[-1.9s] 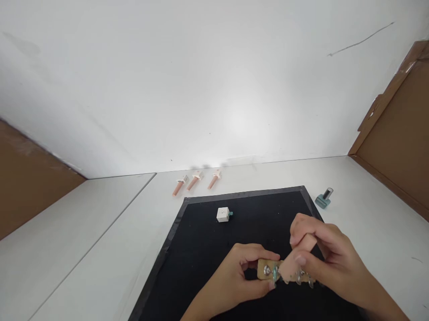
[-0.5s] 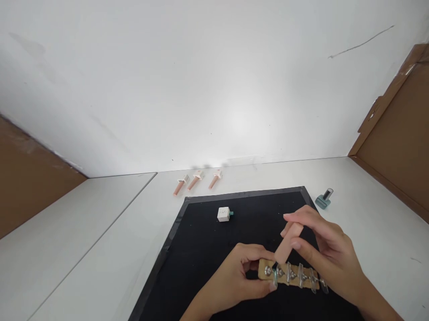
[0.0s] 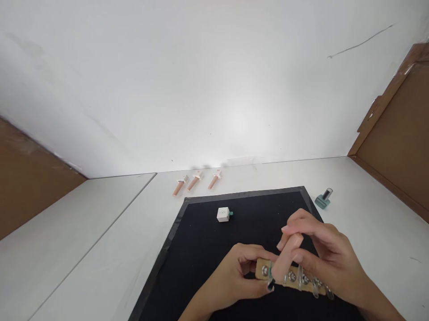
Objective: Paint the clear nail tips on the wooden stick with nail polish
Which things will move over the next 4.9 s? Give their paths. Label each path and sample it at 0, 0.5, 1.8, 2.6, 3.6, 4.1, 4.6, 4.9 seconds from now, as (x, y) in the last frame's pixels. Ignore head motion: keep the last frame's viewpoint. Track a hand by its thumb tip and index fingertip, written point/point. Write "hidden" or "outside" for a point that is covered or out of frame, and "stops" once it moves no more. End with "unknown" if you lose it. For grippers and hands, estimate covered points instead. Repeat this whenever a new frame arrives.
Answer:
wooden stick with clear nail tips: (292, 277) (294, 279) (295, 283) (293, 287) (296, 282) (294, 286) (293, 292) (294, 290)
pink nail polish brush cap: (285, 259) (290, 245) (287, 254) (290, 244) (287, 257) (291, 252) (290, 237) (286, 252)
left hand: (278, 294)/(285, 276) (276, 291)/(283, 271) (276, 297)/(285, 275) (276, 301)/(285, 275) (280, 298)/(289, 277) (278, 300)/(285, 280) (274, 303)/(284, 277) (276, 303)/(283, 286)
right hand: (290, 249)/(279, 234) (296, 240)/(289, 227) (292, 245)/(286, 236) (293, 234)/(291, 228) (287, 247)/(281, 238) (294, 237)/(288, 228) (295, 222)/(292, 218) (293, 238)/(285, 230)

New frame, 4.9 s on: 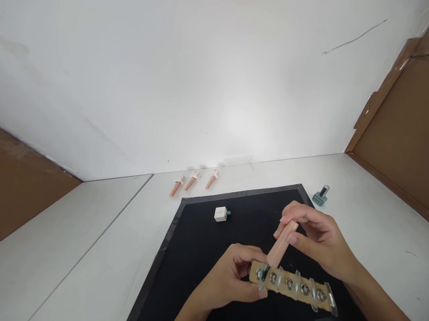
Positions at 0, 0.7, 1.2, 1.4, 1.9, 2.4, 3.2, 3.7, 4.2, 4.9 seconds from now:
wooden stick with clear nail tips: (291, 285) (290, 287) (291, 287) (291, 287) (290, 295) (289, 301) (289, 297) (290, 289) stops
pink nail polish brush cap: (281, 247) (284, 239) (282, 237) (282, 244) (277, 241) (279, 231) (282, 235) (280, 245) stops
left hand: (272, 299)/(280, 282) (273, 299)/(282, 274) (276, 303)/(286, 273) (275, 304)/(284, 275) (264, 307)/(277, 274) (260, 313)/(274, 276) (262, 310)/(275, 278) (266, 300)/(277, 277) (267, 298)/(277, 278) (271, 299)/(279, 281)
right hand: (288, 232)/(280, 225) (288, 224)/(282, 218) (283, 222)/(280, 218) (283, 227)/(280, 222) (285, 227)/(279, 221) (286, 219)/(284, 215) (289, 222)/(283, 216) (288, 231)/(281, 224) stops

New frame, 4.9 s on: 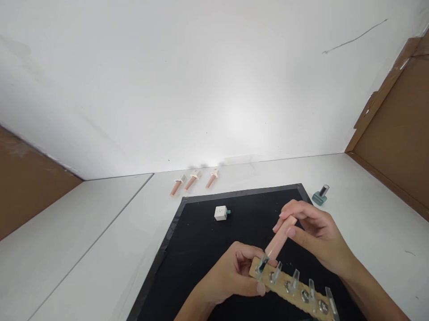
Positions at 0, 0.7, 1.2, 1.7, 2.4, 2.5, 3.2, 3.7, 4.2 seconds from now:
wooden stick with clear nail tips: (290, 288) (292, 291) (292, 292) (290, 297) (290, 294) (290, 295) (289, 294) stops
pink nail polish brush cap: (280, 241) (279, 243) (281, 235) (283, 230) (278, 245) (279, 237) (278, 243) (276, 246) (276, 249)
right hand: (286, 228)/(279, 223) (283, 229)/(278, 222) (283, 221)/(279, 217) (284, 216)/(282, 212) (287, 228)/(278, 224) (286, 222)/(279, 219) (286, 227)/(278, 223) (284, 231)/(276, 226) (287, 235)/(278, 229)

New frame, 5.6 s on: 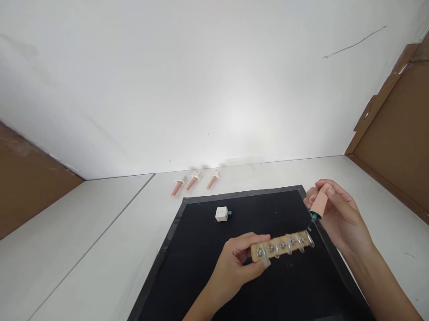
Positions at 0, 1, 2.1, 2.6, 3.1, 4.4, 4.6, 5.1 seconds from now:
wooden stick with clear nail tips: (281, 246) (288, 265) (296, 276) (295, 277) (292, 276) (297, 277) (297, 274) (297, 272)
pink nail polish brush cap: (320, 204) (299, 221) (293, 233) (294, 235) (292, 235) (297, 237) (295, 240) (295, 240)
left hand: (270, 263)/(273, 240) (269, 276)/(274, 251) (276, 288)/(284, 262) (277, 291)/(283, 262) (274, 287)/(281, 263) (280, 291)/(287, 263) (282, 289)/(289, 264) (282, 288)/(289, 266)
right hand: (326, 185)/(317, 188) (308, 206)/(297, 198) (294, 221)/(285, 211) (299, 220)/(291, 214) (302, 223)/(290, 210) (297, 223)/(291, 217) (295, 228)/(288, 220) (294, 228)/(287, 220)

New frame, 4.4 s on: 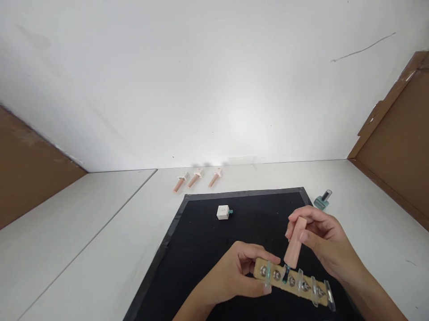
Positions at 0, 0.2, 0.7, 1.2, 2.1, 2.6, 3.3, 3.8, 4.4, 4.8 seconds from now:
wooden stick with clear nail tips: (293, 283) (294, 279) (294, 278) (291, 279) (289, 284) (289, 281) (287, 279) stops
pink nail polish brush cap: (295, 244) (293, 247) (293, 247) (292, 246) (295, 237) (294, 240) (299, 234) (293, 241) stops
left hand: (276, 295)/(284, 268) (278, 294)/(286, 269) (278, 293)/(286, 272) (276, 293)/(284, 270) (270, 295)/(279, 268) (270, 291)/(278, 264) (269, 290)/(277, 264) (267, 284)/(275, 262) stops
right hand: (296, 231)/(290, 224) (293, 235)/(287, 226) (292, 235)/(287, 226) (295, 234)/(289, 226) (296, 225)/(292, 218) (297, 227)/(292, 220) (303, 222)/(299, 215) (302, 232)/(292, 218) (304, 231)/(293, 223) (300, 228)/(292, 219)

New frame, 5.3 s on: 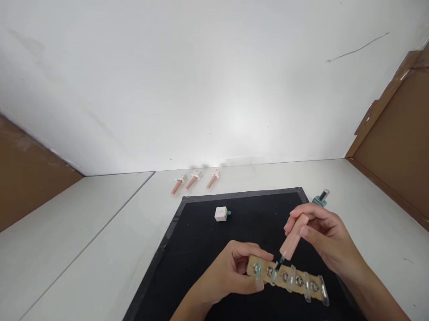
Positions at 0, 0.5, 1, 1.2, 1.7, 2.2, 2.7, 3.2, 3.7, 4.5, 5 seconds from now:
pink nail polish brush cap: (294, 239) (291, 248) (292, 243) (291, 250) (289, 252) (293, 246) (292, 244) (290, 248) (299, 234) (289, 237) (288, 239)
left hand: (267, 289)/(275, 263) (268, 288)/(277, 260) (271, 288)/(279, 262) (272, 293)/(281, 265) (272, 294)/(283, 265) (270, 290)/(279, 264) (267, 288)/(276, 262) (269, 286)/(277, 259) (265, 293)/(275, 266) (274, 293)/(279, 282) (272, 292)/(279, 277)
right hand: (296, 227)/(289, 220) (296, 236)/(289, 227) (292, 232)/(286, 223) (291, 238)/(286, 229) (289, 239)/(285, 231) (295, 234)/(289, 226) (297, 232)/(291, 225) (296, 241)/(287, 233) (303, 222)/(300, 216) (294, 229)/(289, 223) (290, 230)/(288, 225)

